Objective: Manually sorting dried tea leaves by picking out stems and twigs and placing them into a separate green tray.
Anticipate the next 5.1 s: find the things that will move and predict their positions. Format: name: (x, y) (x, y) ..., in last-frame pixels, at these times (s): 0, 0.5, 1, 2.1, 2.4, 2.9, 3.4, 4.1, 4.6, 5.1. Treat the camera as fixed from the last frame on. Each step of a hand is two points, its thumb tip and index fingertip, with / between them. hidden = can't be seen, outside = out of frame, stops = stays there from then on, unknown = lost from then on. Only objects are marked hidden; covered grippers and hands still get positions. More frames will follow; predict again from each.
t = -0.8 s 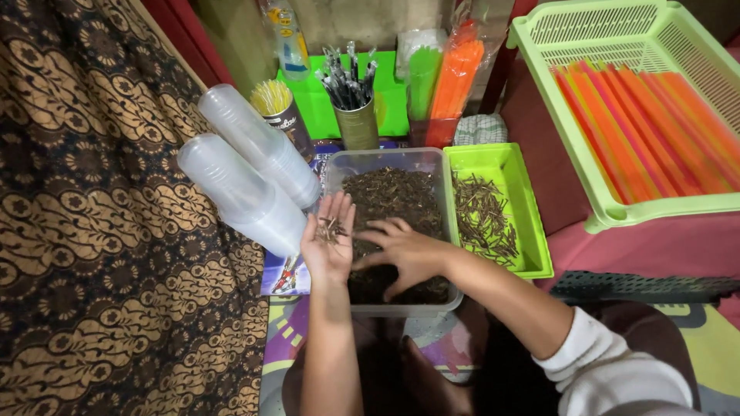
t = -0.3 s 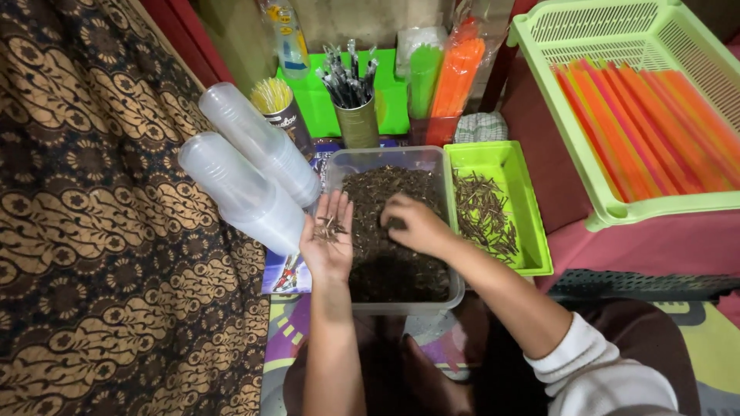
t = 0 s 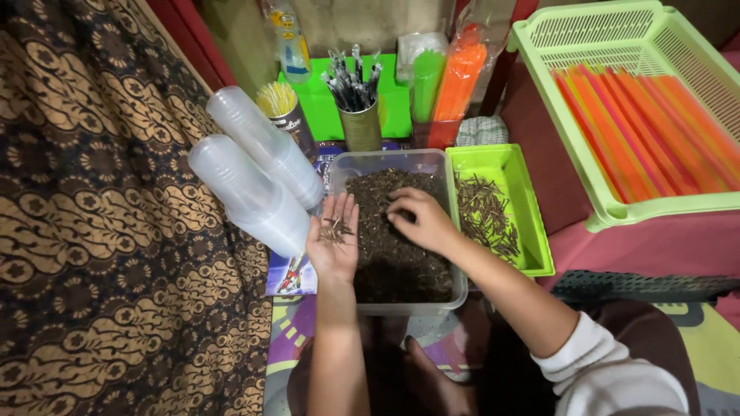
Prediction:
right hand: (391, 220)/(389, 215) (371, 294)/(359, 283) (382, 245)/(364, 246) (384, 227)/(377, 217) (379, 224)/(381, 220) (348, 234)/(347, 228) (353, 218)/(353, 210) (383, 300)/(361, 259) (377, 251)/(363, 235) (387, 207)/(384, 185)

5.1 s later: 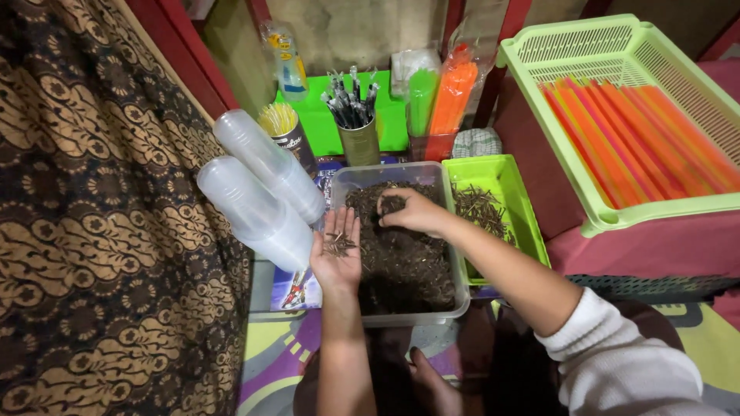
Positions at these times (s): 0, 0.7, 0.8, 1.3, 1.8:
right hand: (386, 220)/(383, 199) (423, 297)/(388, 251) (436, 299)/(393, 264) (410, 285)/(380, 262) (390, 249)/(387, 234)

